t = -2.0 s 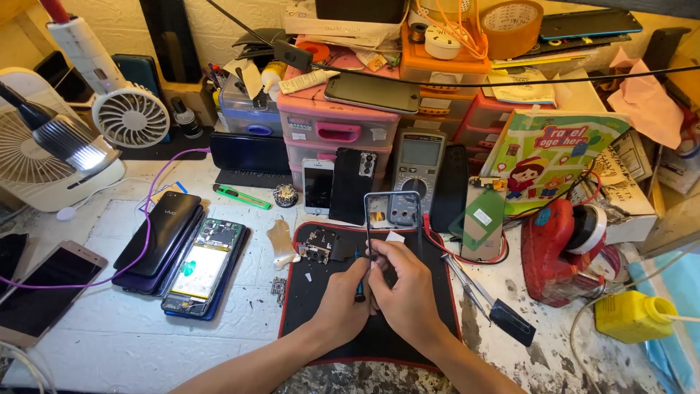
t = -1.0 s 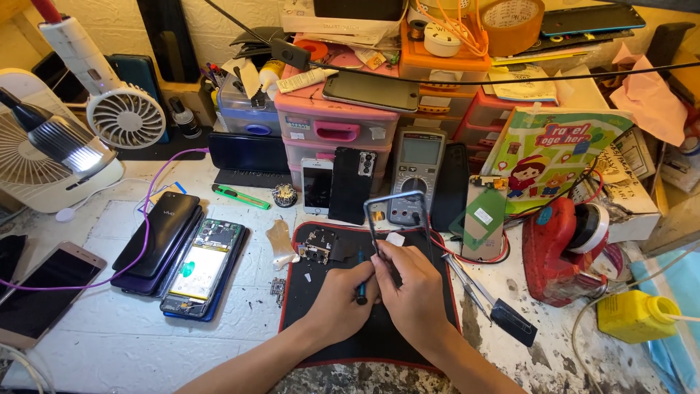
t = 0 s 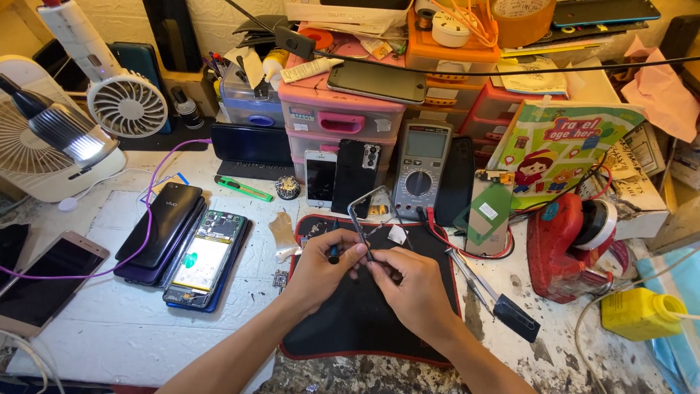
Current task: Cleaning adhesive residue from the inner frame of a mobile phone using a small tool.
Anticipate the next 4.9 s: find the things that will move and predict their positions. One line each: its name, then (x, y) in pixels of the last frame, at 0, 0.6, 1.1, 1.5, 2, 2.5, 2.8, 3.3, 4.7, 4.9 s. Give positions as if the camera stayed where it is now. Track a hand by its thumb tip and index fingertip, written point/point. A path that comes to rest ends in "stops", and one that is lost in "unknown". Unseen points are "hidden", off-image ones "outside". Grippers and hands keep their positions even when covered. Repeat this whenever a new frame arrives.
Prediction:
gray hollow phone frame: (383, 235) (383, 238) (379, 245) (377, 241) (376, 242) (376, 242) (376, 246) (380, 252) (382, 256) (381, 259)
left hand: (365, 248)/(368, 249) (364, 251)/(362, 252) (366, 252)/(366, 253) (363, 245)/(360, 252) (352, 243)/(347, 249) (353, 244)/(347, 248) (356, 246)/(351, 248) (362, 253)/(359, 257) (365, 254)/(364, 258) (369, 257)/(368, 260)
right hand: (369, 267)/(365, 259) (375, 259)/(368, 257) (372, 261)/(370, 258) (382, 256)/(380, 257) (411, 254)/(407, 261) (388, 263)/(384, 263) (375, 271)/(370, 276) (374, 272)/(373, 286) (371, 269)/(368, 270) (372, 264)/(369, 269)

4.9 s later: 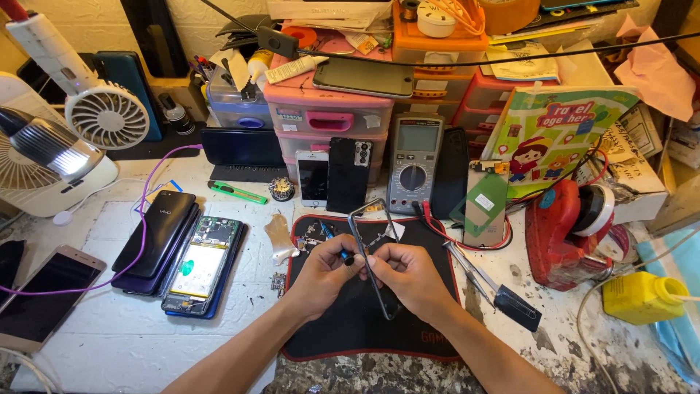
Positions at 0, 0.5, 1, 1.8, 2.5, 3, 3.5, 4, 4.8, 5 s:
left hand: (364, 255)/(363, 258) (360, 252)/(362, 254) (357, 249)/(359, 252) (360, 249)/(355, 256) (360, 252)/(356, 257) (356, 250)/(356, 253) (357, 248)/(356, 252) (358, 249)/(356, 254) (356, 249)/(357, 252) (354, 244)/(354, 248)
right hand: (367, 261)/(364, 267) (365, 276)/(365, 270) (367, 260)/(360, 263) (366, 259)/(356, 267) (365, 255)/(358, 270) (365, 260)/(362, 267) (363, 265)/(360, 268) (366, 263)/(363, 268) (366, 264)/(361, 267) (363, 270)/(358, 264)

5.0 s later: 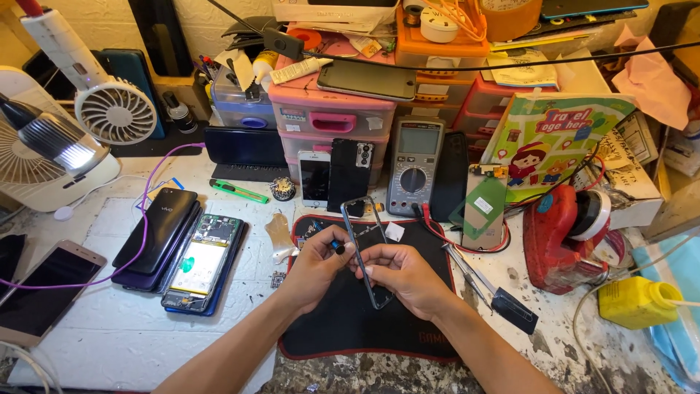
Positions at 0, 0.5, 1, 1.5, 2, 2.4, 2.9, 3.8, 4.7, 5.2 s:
gray hollow phone frame: (369, 251) (366, 246) (366, 242) (366, 234) (364, 233) (367, 239) (377, 258) (375, 247) stops
left hand: (354, 243)/(355, 247) (350, 243)/(351, 244) (353, 244)/(353, 247) (342, 240)/(336, 245) (338, 239)/(334, 242) (346, 247)/(342, 249) (363, 264)/(358, 268) (360, 255)/(356, 258) (347, 263)/(358, 263) (357, 255)/(359, 258)
right hand: (363, 270)/(357, 263) (367, 270)/(356, 261) (366, 263)/(361, 267) (396, 272)/(394, 287) (392, 290)/(392, 295) (369, 269)/(366, 264) (382, 253)/(378, 250) (369, 258)/(369, 257) (368, 257)/(366, 256) (382, 248)/(381, 251)

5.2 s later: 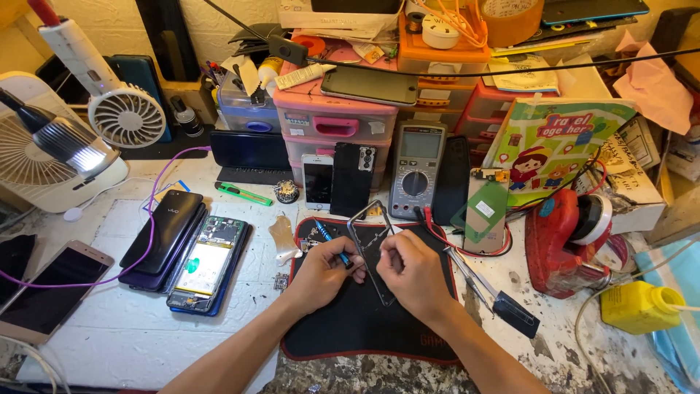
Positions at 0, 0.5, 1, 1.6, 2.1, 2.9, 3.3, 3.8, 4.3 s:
gray hollow phone frame: (377, 251) (373, 246) (377, 290) (371, 273) (358, 227) (334, 202) (337, 205) (337, 204) (332, 201)
small blue precision screwdriver: (332, 243) (330, 240) (344, 256) (330, 239) (294, 219) (267, 213) stops
left hand: (360, 259)/(362, 262) (358, 254)/(354, 262) (364, 277)/(357, 286) (354, 258)/(356, 254) (315, 223)/(319, 225) (292, 214)/(296, 217) (292, 215)/(296, 220) (291, 215)/(296, 221) (286, 212)/(293, 217)
right hand: (384, 252)/(384, 255) (378, 259)/(375, 244) (377, 278)/(370, 254) (381, 274)/(385, 249) (415, 257)/(407, 250) (334, 327)/(319, 299) (330, 312)/(323, 275) (335, 301)/(331, 266) (302, 360)/(286, 311)

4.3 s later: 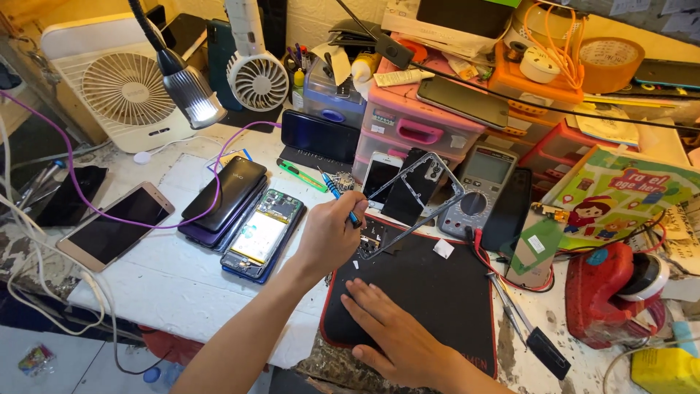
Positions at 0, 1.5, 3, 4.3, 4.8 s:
gray hollow phone frame: (408, 204) (398, 195) (366, 164) (348, 157) (362, 166)
small blue precision screwdriver: (341, 199) (328, 193) (297, 179) (289, 178) (300, 186)
left hand: (362, 204)/(365, 210) (353, 200)/(356, 205) (321, 183)/(328, 183) (310, 175)/(318, 181) (324, 184)/(329, 189)
right hand: (353, 347)/(340, 298) (335, 307)/(340, 268) (309, 312)/(324, 272) (290, 354)/(276, 325) (341, 338)/(363, 293)

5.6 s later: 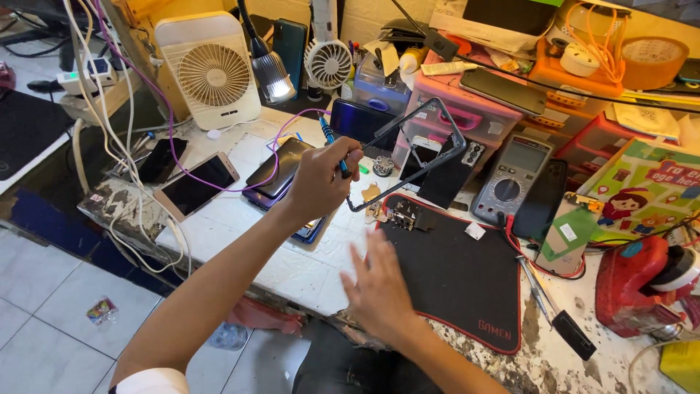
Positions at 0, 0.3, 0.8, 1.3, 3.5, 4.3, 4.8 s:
gray hollow phone frame: (405, 152) (431, 161) (431, 159) (423, 163) (466, 221) (471, 229) (467, 247)
small blue precision screwdriver: (334, 146) (358, 148) (356, 145) (350, 148) (413, 180) (429, 189) (424, 212)
left hand: (355, 156)/(358, 162) (379, 162)/(382, 170) (380, 160)/(383, 167) (368, 161)/(372, 170) (424, 195)/(423, 198) (438, 207)/(437, 210) (438, 228)/(435, 227)
right hand: (340, 273)/(349, 241) (254, 371)/(244, 360) (277, 386)/(255, 368) (320, 333)/(308, 314) unknown

